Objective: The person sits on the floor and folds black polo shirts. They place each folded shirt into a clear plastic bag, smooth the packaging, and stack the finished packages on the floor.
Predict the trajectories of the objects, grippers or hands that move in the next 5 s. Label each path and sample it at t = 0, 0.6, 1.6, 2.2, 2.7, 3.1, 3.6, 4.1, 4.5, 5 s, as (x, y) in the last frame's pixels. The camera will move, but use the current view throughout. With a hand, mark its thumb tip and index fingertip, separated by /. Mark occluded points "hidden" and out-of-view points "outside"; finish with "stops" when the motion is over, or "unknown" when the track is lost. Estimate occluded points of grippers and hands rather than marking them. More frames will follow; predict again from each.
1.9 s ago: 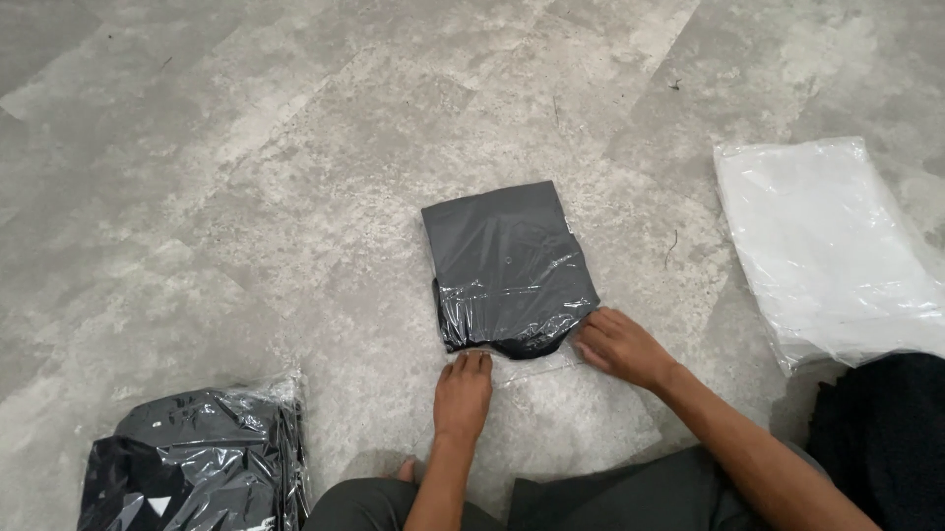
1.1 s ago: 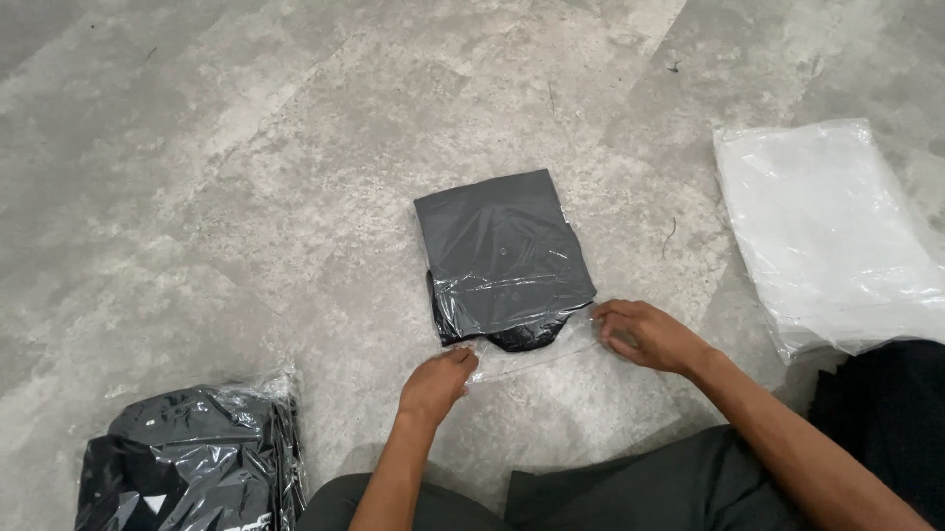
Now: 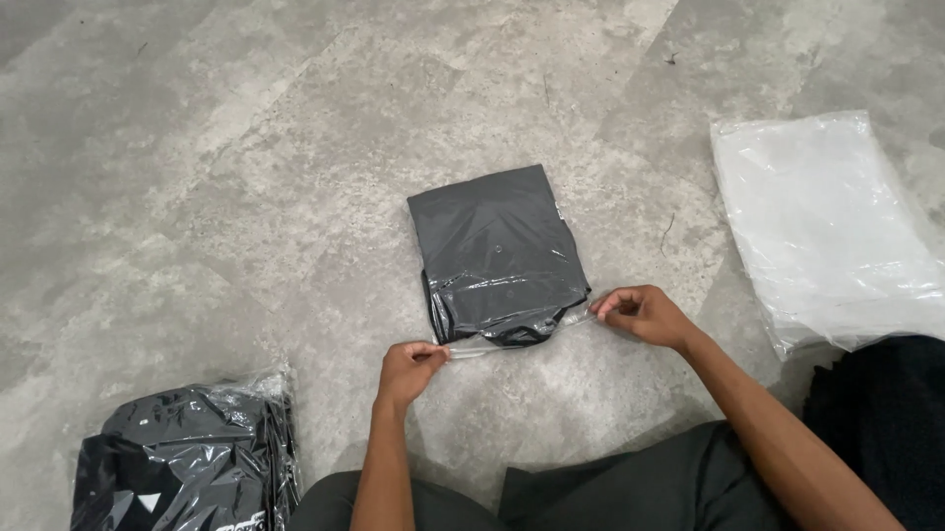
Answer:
left hand: (447, 356)/(449, 353) (452, 352)/(445, 352) (437, 352)/(423, 357) (441, 348)/(422, 356) (468, 314)/(458, 297) (521, 331)/(513, 288) (519, 327)/(517, 289) (520, 327)/(514, 289) (495, 293)/(503, 276) (552, 353)/(550, 338)
right hand: (597, 318)/(597, 318) (589, 312)/(596, 312) (595, 306)/(598, 302) (592, 303)/(598, 302) (560, 295)/(560, 283) (516, 327)/(504, 285) (515, 325)/(505, 285) (517, 323)/(505, 286) (513, 241)/(499, 230) (488, 213)/(484, 165)

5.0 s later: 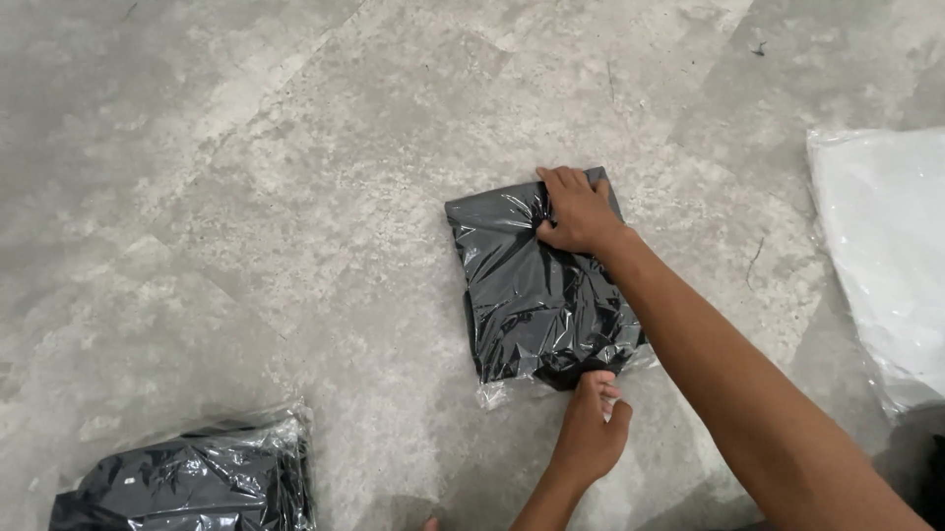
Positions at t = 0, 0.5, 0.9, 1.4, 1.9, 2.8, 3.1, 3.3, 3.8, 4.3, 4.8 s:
black shirt packed in clear plastic bag: (546, 283) (556, 318) (613, 379) (572, 370) (568, 377) (570, 376) (574, 375) (580, 390) (439, 374) outside outside
left hand: (620, 403)/(613, 380) (603, 390)/(609, 384) (587, 383)/(575, 346) (501, 353)/(507, 317) (502, 341)/(470, 297) (554, 374)/(533, 326) (494, 369)/(455, 363) (499, 366)/(492, 372) (346, 359)/(342, 363) outside outside
right hand: (542, 227)/(539, 169) (574, 281)/(574, 267) (650, 459)/(644, 423) (615, 477)/(594, 440) (592, 401)/(594, 364) (595, 377)/(599, 330) (645, 354)/(668, 336) (640, 370)/(637, 364) (483, 355)/(492, 350) outside/(238, 509) outside

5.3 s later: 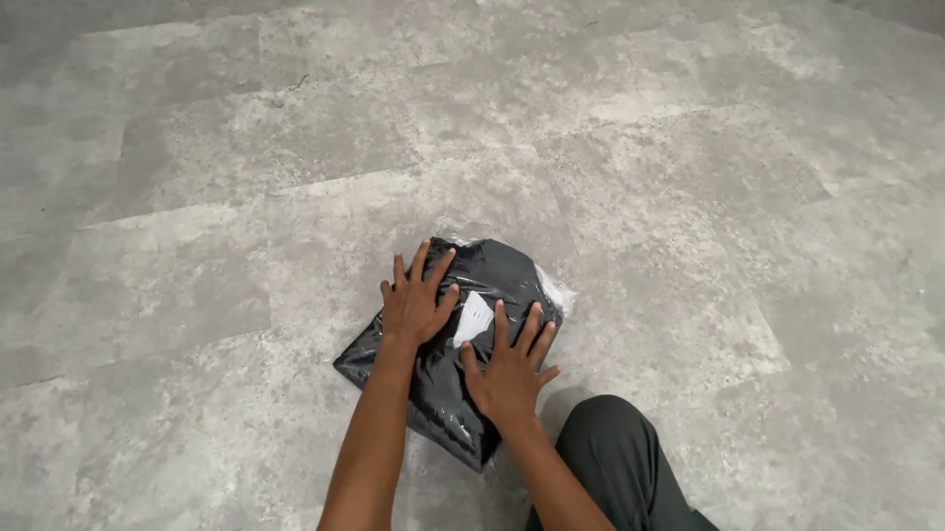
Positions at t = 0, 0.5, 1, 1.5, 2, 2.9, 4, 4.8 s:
black shirt packed in clear plastic bag: (467, 344) (465, 331) (466, 324) (495, 336) (525, 342) hidden hidden hidden
left hand: (453, 286)/(450, 251) (453, 287)/(451, 254) (452, 285)/(451, 254) (455, 282)/(443, 244) (543, 291)/(551, 274) outside outside outside
right hand: (469, 346)/(503, 306) (467, 340)/(501, 302) (467, 335)/(499, 297) (493, 336)/(503, 300) (596, 355)/(590, 336) outside outside outside

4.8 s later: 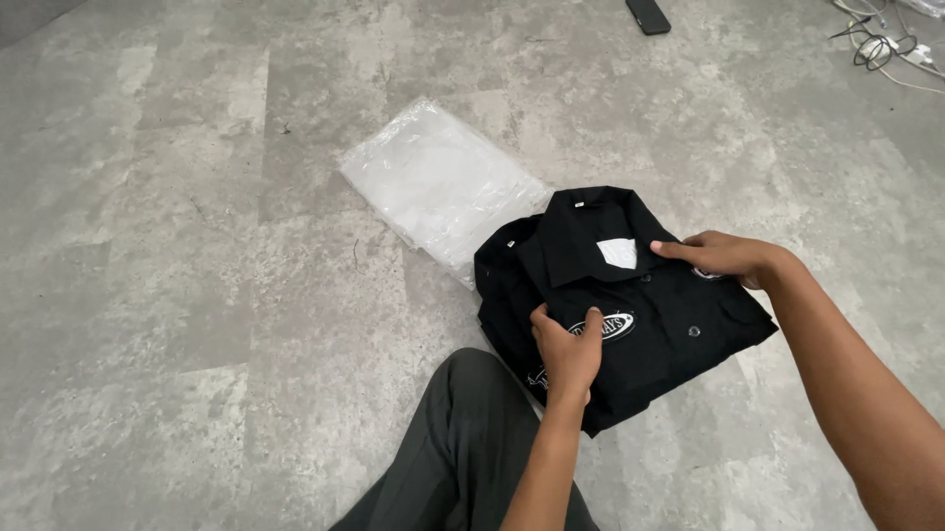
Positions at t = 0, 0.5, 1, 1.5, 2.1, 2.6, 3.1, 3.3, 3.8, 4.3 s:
folded black collared shirt: (650, 299) (648, 296) (638, 286) (401, 281) (263, 406) (248, 410) (291, 413) stops
clear plastic bag: (443, 187) (443, 187) (443, 187) (443, 187) (443, 187) (443, 187) (443, 187) (449, 185) (444, 196) (369, 250)
left hand: (597, 313)/(554, 307) (587, 297)/(589, 302) (580, 285)/(544, 259) (369, 310)/(319, 276) (236, 446)/(194, 443) (261, 425)/(209, 408) (272, 428)/(236, 403) (272, 428)/(243, 403) (273, 426)/(243, 402) (292, 427)/(265, 406)
right hand: (644, 247)/(669, 268) (656, 242)/(654, 280) (674, 225)/(660, 205) (464, 209)/(456, 189) (293, 354)/(297, 329) (275, 389)/(263, 346) (370, 280)/(363, 242) (407, 267)/(422, 230) (408, 257)/(414, 241) (332, 309)/(335, 304)

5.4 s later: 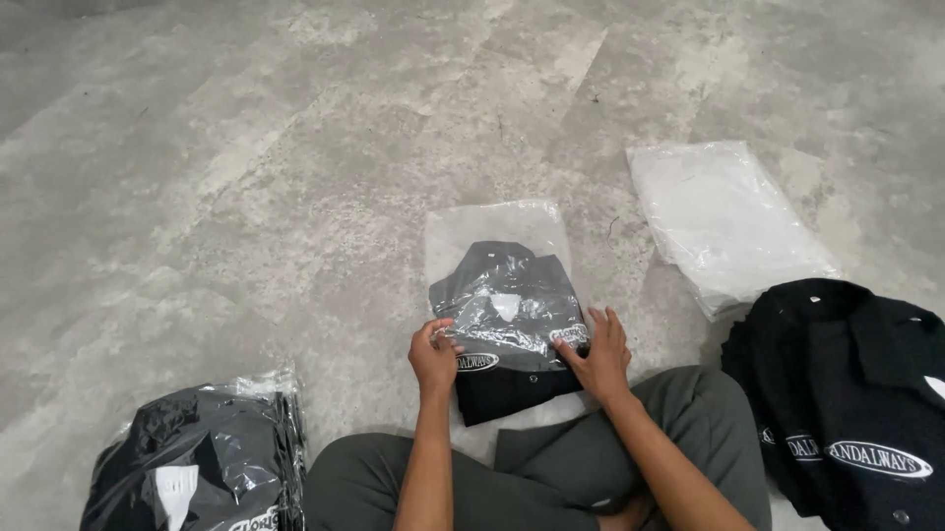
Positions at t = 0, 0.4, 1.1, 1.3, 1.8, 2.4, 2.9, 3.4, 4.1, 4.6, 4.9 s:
folded black collared shirt: (509, 333) (509, 333) (509, 333) (509, 333) (509, 333) (509, 333) (509, 333) (509, 333) (528, 341) (532, 347) (531, 325)
clear plastic bag: (502, 288) (493, 294) (486, 300) (487, 301) (455, 307) (414, 298) (427, 298) (377, 319) stops
left hand: (439, 338)/(453, 325) (458, 368)/(434, 339) (505, 391)/(490, 353) (520, 376)/(495, 346) (442, 314)/(449, 308) (392, 315)/(437, 283) (352, 352)/(334, 343) (428, 351)/(420, 322) stops
right hand: (557, 342)/(589, 310) (562, 348)/(577, 330) (557, 343)/(576, 323) (564, 322)/(589, 315) (477, 324)/(466, 310) (440, 350)/(434, 316) (447, 359)/(441, 316) (488, 276)/(485, 256) (527, 281)/(536, 281) (548, 312)/(541, 304) (547, 287)/(539, 279)

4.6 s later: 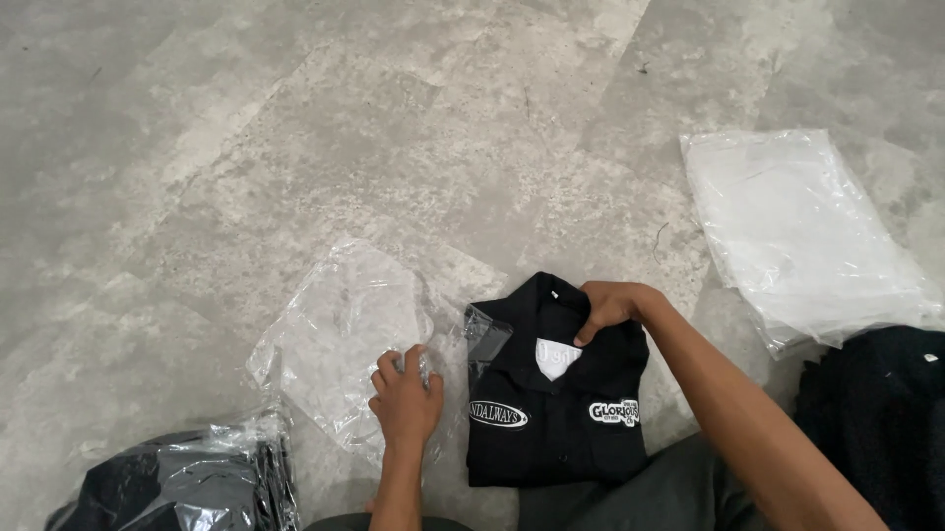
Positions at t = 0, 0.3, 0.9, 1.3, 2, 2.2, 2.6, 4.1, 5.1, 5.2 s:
folded black collared shirt: (557, 383) (555, 357) (551, 265) (564, 291) (564, 292) (564, 291) (563, 295) (571, 303) (568, 356) (552, 361)
clear plastic bag: (369, 350) (368, 350) (362, 357) (363, 353) (361, 355) (361, 355) (361, 355) (375, 346) (401, 315) (394, 311)
left hand: (433, 376)/(423, 351) (431, 374)/(423, 350) (423, 377)/(404, 353) (419, 371)/(409, 361) (473, 347)/(469, 319) (514, 297)/(480, 279) (529, 301)/(517, 302) (476, 325)/(466, 312) (429, 369)/(428, 366) (424, 358)/(423, 348)
right hand: (579, 347)/(567, 331) (577, 314)/(566, 301) (586, 287)/(573, 279) (633, 382)/(589, 324) (613, 247)/(623, 254) (589, 290)/(633, 259) (597, 290)/(611, 271) (568, 331)/(598, 281) (571, 388)/(584, 320) (559, 395)/(566, 324)

